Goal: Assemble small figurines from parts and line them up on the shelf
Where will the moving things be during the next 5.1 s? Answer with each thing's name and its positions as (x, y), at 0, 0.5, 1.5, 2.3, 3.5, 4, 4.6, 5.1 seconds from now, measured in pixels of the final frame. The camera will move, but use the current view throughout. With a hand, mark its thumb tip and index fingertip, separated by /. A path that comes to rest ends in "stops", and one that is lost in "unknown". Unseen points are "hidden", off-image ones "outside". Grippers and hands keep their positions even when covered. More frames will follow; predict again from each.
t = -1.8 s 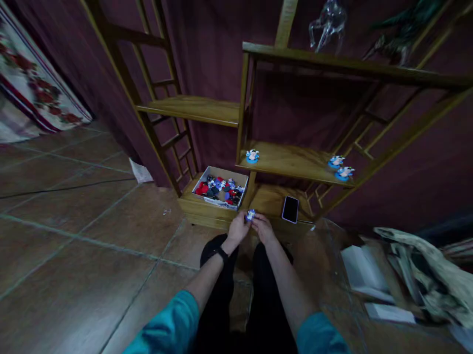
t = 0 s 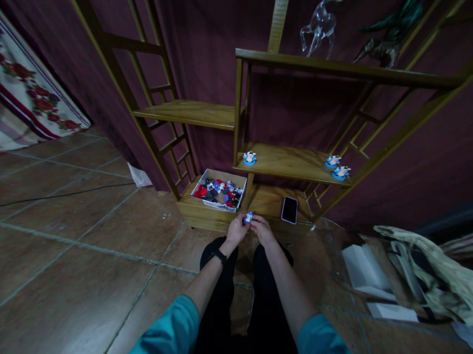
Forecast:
right hand: (250, 222)/(251, 217) (251, 221)/(251, 217) (250, 222)/(250, 215) (251, 218)/(249, 216) (254, 217)/(253, 215) (253, 218)/(252, 214) (259, 217)/(257, 214) (257, 219)/(255, 213)

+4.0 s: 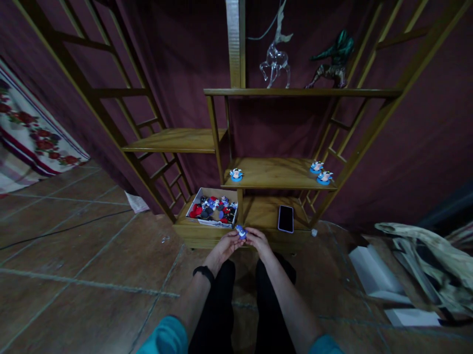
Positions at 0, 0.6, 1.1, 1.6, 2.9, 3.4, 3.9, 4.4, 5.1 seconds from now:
purple and white figurine on a round base: (241, 232) (247, 231) (247, 229) (247, 232) (245, 165) (238, 166) (238, 166) (246, 166) (283, 175)
left hand: (242, 236)/(244, 233) (247, 237)/(245, 231) (247, 236)/(247, 230) (247, 238)/(247, 231) (222, 246)/(230, 237) (223, 241)/(231, 235) (223, 238)/(230, 235) (223, 239)/(230, 236) (228, 237)/(233, 238)
right hand: (247, 234)/(246, 230) (252, 232)/(251, 229) (250, 234)/(249, 228) (249, 233)/(248, 228) (241, 165)/(242, 162) (236, 166)/(235, 164) (236, 167)/(235, 164) (245, 165)/(244, 162) (283, 175)/(282, 172)

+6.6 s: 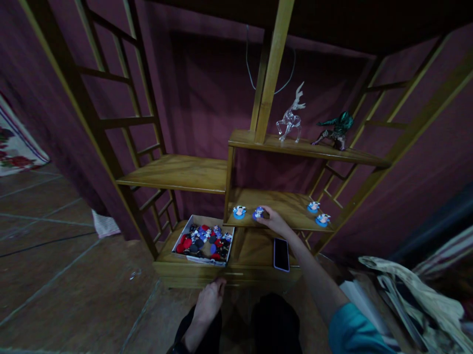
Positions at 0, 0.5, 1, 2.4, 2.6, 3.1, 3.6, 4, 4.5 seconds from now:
left hand: (224, 285)/(226, 284) (224, 285)/(227, 285) (221, 287)/(223, 286) (188, 230)/(185, 228) (183, 230)/(181, 228) (171, 231)/(168, 228) (177, 230)/(174, 226) stops
right hand: (258, 220)/(257, 208) (258, 220)/(258, 208) (257, 219)/(258, 208) (223, 262)/(218, 254) (216, 245)/(214, 234) (214, 238)/(213, 229) (211, 254)/(206, 248) (212, 253)/(204, 251) (209, 244)/(204, 241)

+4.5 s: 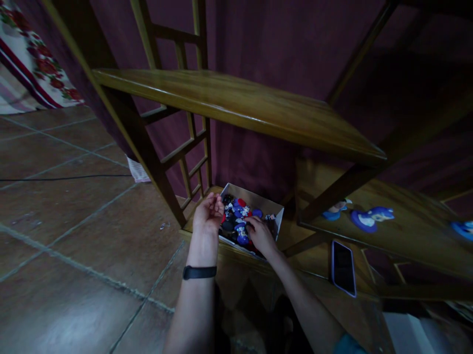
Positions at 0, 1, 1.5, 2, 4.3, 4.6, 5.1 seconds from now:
purple and white figurine on a round base: hidden (266, 221) (255, 228) (247, 226) (264, 236) (265, 235) (267, 232)
left hand: (216, 200)/(213, 194) (254, 219)/(255, 218) (240, 221)/(243, 217) (246, 226)/(249, 219) (243, 238)/(243, 232) (246, 241)/(247, 236) (254, 244)/(251, 234)
right hand: (250, 228)/(243, 221) (269, 219)/(264, 218) (262, 227)/(257, 224) (251, 230)/(249, 219) (264, 239)/(263, 230) (265, 239)/(264, 229) (267, 236)/(268, 227)

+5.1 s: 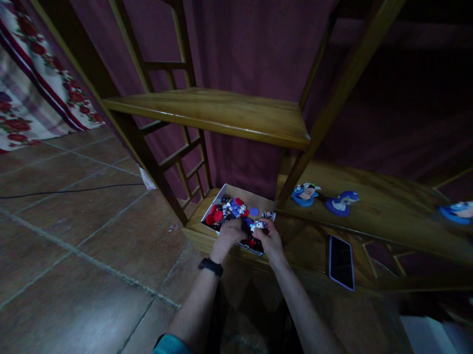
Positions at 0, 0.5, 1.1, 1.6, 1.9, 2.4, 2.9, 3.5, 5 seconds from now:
purple and white figurine on a round base: (257, 225) (257, 222) (258, 221) (259, 221) (260, 220) (260, 219) (257, 217) (261, 216) (255, 218)
left hand: (248, 237)/(245, 229) (250, 225)/(252, 218) (250, 222)/(249, 220) (250, 221)/(249, 219) (251, 221)/(250, 219) (253, 220)/(251, 219) (251, 219)/(248, 219) (257, 220)/(254, 218) unknown
right hand: (257, 228)/(259, 221) (260, 222)/(263, 216) (260, 222)/(264, 216) (260, 222)/(265, 216) (260, 222)/(265, 216) (261, 221)/(266, 216) (257, 220)/(261, 214) (261, 218)/(266, 214) (255, 221)/(259, 216)

